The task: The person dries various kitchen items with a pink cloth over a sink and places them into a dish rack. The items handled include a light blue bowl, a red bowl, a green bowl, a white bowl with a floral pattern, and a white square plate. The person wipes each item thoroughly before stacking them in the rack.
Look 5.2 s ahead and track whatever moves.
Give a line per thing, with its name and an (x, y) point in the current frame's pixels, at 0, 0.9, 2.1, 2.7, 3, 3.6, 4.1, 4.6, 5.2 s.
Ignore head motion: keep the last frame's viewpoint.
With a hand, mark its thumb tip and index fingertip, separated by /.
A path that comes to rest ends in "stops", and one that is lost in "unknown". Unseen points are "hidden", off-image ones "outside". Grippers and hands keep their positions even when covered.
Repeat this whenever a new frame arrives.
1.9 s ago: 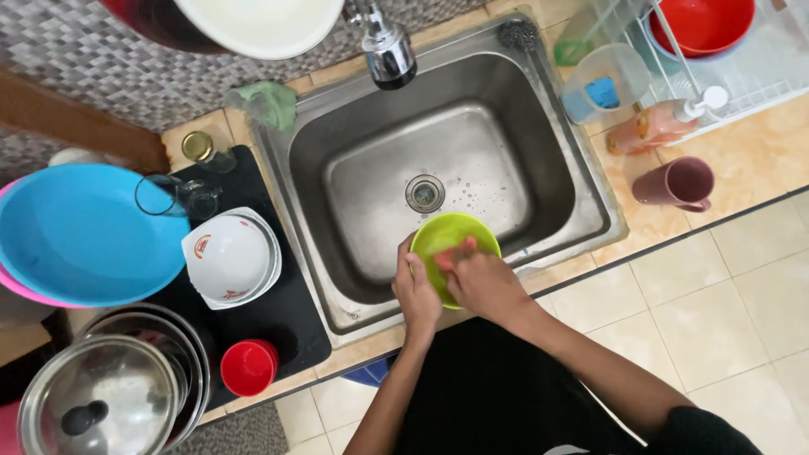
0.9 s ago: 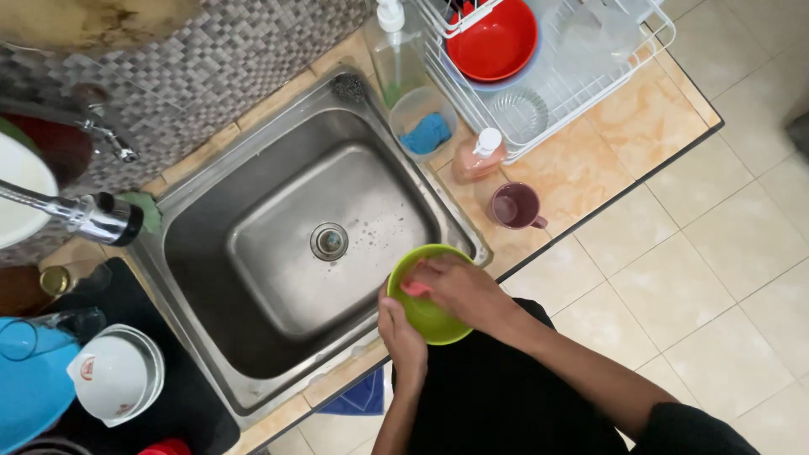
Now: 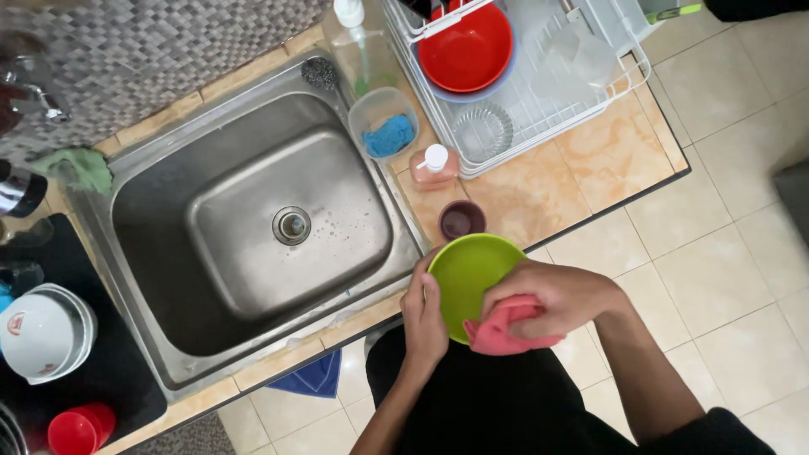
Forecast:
pink cloth: (508, 329) (572, 236) (558, 230) (581, 236) (447, 248) (319, 289) (312, 298) (259, 280) (153, 284)
lime green plastic bowl: (477, 286) (485, 90) (456, 52) (473, 39) stops
white bowl with red and green floral print: (34, 335) (34, 335) (34, 335) (34, 335) (34, 335) (36, 318) (14, 332) (138, 296) (206, 310)
left hand: (425, 271)/(442, 251) (458, 107)/(454, 103) (520, 107)/(472, 70) (451, 245)/(458, 249) (259, 307)/(263, 309) (94, 317)/(89, 328) (66, 316)/(55, 332) (117, 285)/(152, 282) (186, 289)/(211, 283)
right hand: (518, 334)/(494, 327) (608, 219)/(586, 206) (591, 212)/(570, 198) (628, 223)/(587, 195) (469, 230)/(432, 208) (319, 268)/(320, 271) (310, 279)/(312, 282) (263, 292)/(261, 249) (170, 308)/(155, 298)

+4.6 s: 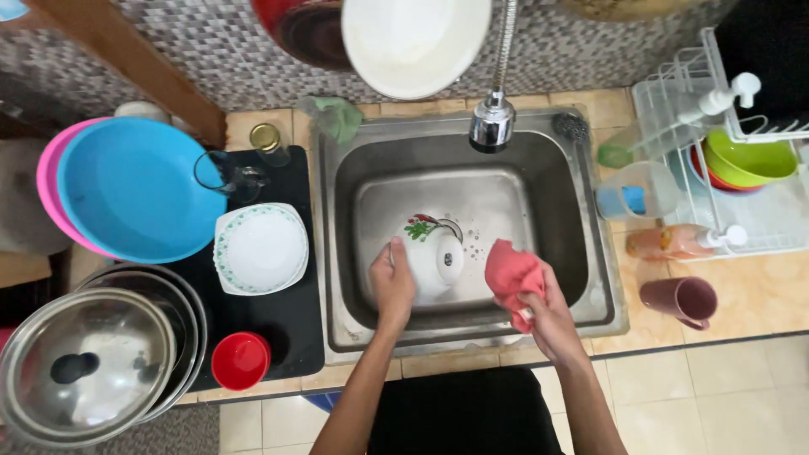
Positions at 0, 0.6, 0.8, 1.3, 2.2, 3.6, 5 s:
pink cloth: (514, 281) (433, 250) (444, 304) (440, 244) (438, 310) (508, 284) (425, 269)
white bowl with red and green floral print: (430, 257) (446, 292) (439, 285) (433, 290) (432, 277) (458, 297) (438, 285)
left hand: (395, 239)/(417, 248) (408, 264)/(431, 267) (400, 267)/(426, 260) (390, 273)/(414, 267) (383, 274)/(406, 262) (415, 282)/(427, 281) (401, 281)/(400, 278)
right hand: (521, 293)/(524, 254) (439, 279)/(429, 264) (443, 310)/(457, 312) (441, 256)/(439, 246) (438, 347)/(433, 332) (487, 279)/(487, 281) (427, 276)/(434, 255)

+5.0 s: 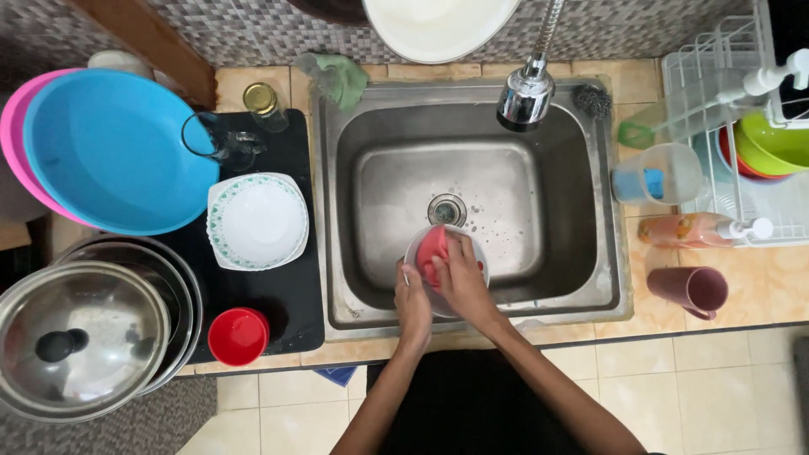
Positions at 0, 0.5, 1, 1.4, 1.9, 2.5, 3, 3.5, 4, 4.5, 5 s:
pink cloth: (432, 253) (437, 251) (432, 281) (474, 267) (464, 280) (463, 305) (497, 342) (507, 345) (558, 300) (493, 280) (549, 332)
white bowl with red and green floral print: (445, 269) (438, 280) (445, 276) (441, 282) (458, 297) (456, 291) (481, 295) (480, 296) (480, 283) (460, 306) (499, 276)
left hand: (406, 264)/(404, 260) (397, 271)/(408, 266) (397, 275)/(418, 269) (408, 270)/(418, 267) (423, 280)/(435, 270) (419, 280)/(428, 275) (506, 331)/(505, 290) (443, 270)/(470, 268) (444, 273)/(468, 260) (456, 286)/(465, 278) (509, 283)/(512, 281)
right hand: (435, 260)/(442, 238) (455, 276)/(433, 257) (439, 303)/(428, 276) (473, 288)/(469, 270) (473, 324)/(466, 276) (476, 316)/(465, 295) (509, 279)/(475, 295) (520, 295)/(485, 313) (549, 310)/(547, 303) (504, 320)/(497, 287) (555, 343)/(549, 325)

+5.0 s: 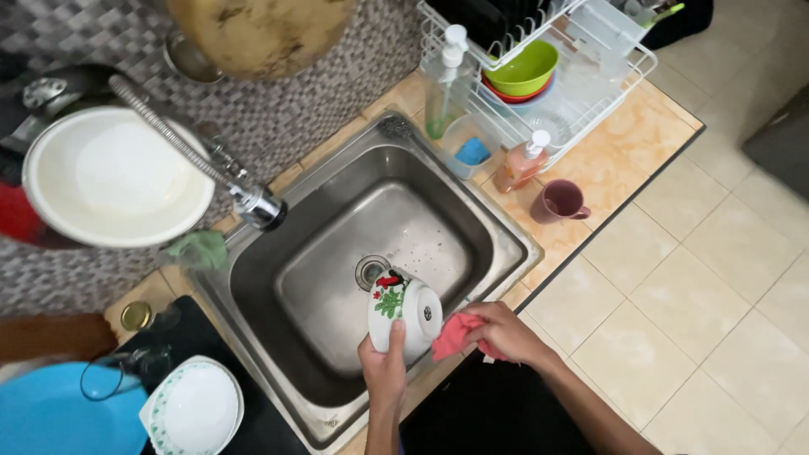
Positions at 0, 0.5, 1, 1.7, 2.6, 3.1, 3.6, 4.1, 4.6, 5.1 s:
pink cloth: (461, 335) (560, 304) (656, 233) (664, 207) (595, 210) (475, 269) (423, 325) (419, 328) (441, 311) (365, 304)
white bowl with red and green floral print: (403, 315) (553, 151) (579, 89) (551, 127) (545, 108) stops
white bowl with green patterned scalloped rim: (196, 407) (196, 407) (196, 407) (196, 407) (196, 407) (196, 407) (194, 395) (195, 387) (191, 388) (394, 314)
left hand: (397, 322)/(405, 317) (586, 180)/(579, 163) (605, 90)/(591, 94) (568, 139)/(554, 129) (542, 224)/(541, 233) (259, 383)/(248, 389) (232, 374)/(232, 391) (236, 367)/(217, 385) (229, 387)/(208, 377) (378, 318)/(388, 308)
right hand: (470, 341)/(459, 329) (557, 304)/(554, 305) (658, 230)/(646, 231) (666, 200)/(648, 199) (609, 193)/(583, 187) (473, 253)/(464, 250) (420, 306)/(415, 301) (416, 311)/(414, 308) (450, 303)/(437, 299) (374, 299)/(358, 286)

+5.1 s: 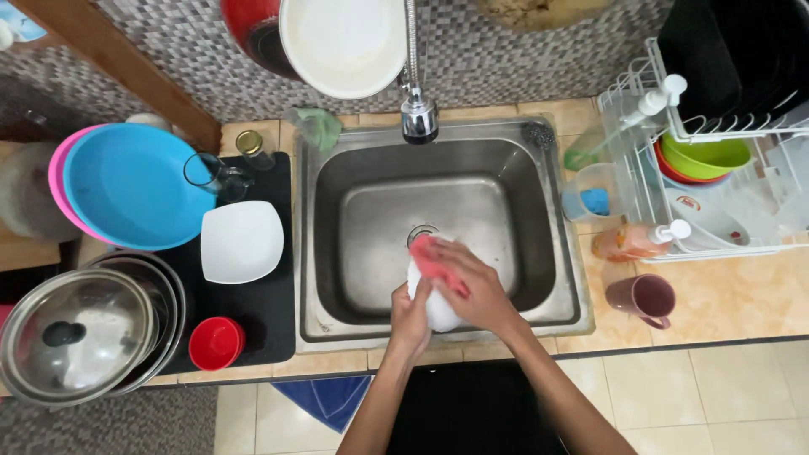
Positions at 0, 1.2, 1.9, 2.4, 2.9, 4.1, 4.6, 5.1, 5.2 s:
pink cloth: (436, 263) (452, 273) (438, 265) (378, 261) (445, 253) (458, 265) (409, 240) (386, 252) (374, 278)
white bowl with green patterned scalloped rim: (436, 288) (434, 275) (405, 281) (410, 281) (399, 267) (411, 285) (407, 282) (409, 275) (402, 272)
left hand: (425, 281)/(437, 280) (403, 261)/(424, 254) (372, 261)/(396, 258) (372, 266)/(390, 259) (351, 247)/(380, 241) (377, 248)/(394, 250) (370, 255)/(392, 257) (364, 255)/(385, 254) (360, 252)/(381, 251)
right hand: (447, 264)/(440, 244) (449, 298)/(446, 279) (431, 269)/(439, 265) (372, 276)/(378, 260) (443, 237)/(441, 249) (447, 262)/(442, 266) (418, 268)/(408, 240) (400, 273)/(388, 250) (386, 297)/(369, 278)

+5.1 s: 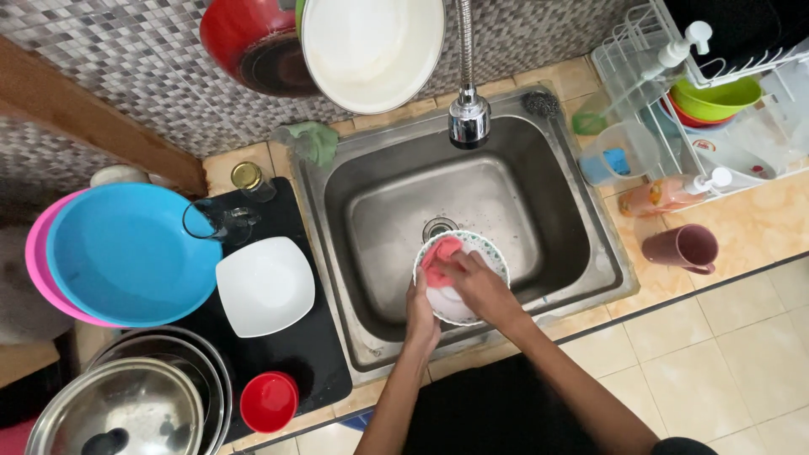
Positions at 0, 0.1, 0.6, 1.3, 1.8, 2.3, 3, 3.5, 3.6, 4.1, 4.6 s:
pink cloth: (441, 260) (440, 291) (463, 266) (459, 266) (438, 261) (511, 294) (700, 326) (752, 275) (763, 268) outside outside
white bowl with green patterned scalloped rim: (461, 277) (453, 275) (458, 272) (464, 285) (462, 280) (443, 293) (697, 233) (737, 155) (730, 152) (725, 150) (736, 152)
left hand: (417, 268)/(434, 260) (412, 266)/(429, 259) (415, 270)/(428, 259) (421, 283)/(429, 274) (415, 290)/(436, 288) (407, 300)/(423, 295) (660, 210)/(655, 213) (722, 157)/(702, 153) (720, 157)/(695, 146) (719, 152)/(697, 153) (733, 146)/(692, 152)
right hand: (461, 279)/(443, 258) (458, 308)/(437, 292) (466, 283)/(468, 262) (481, 281)/(465, 276) (435, 275)/(442, 256) (511, 293)/(515, 290) (703, 312)/(674, 306) (777, 274)/(753, 267) (784, 266)/(757, 261) outside (808, 185)/(802, 171)

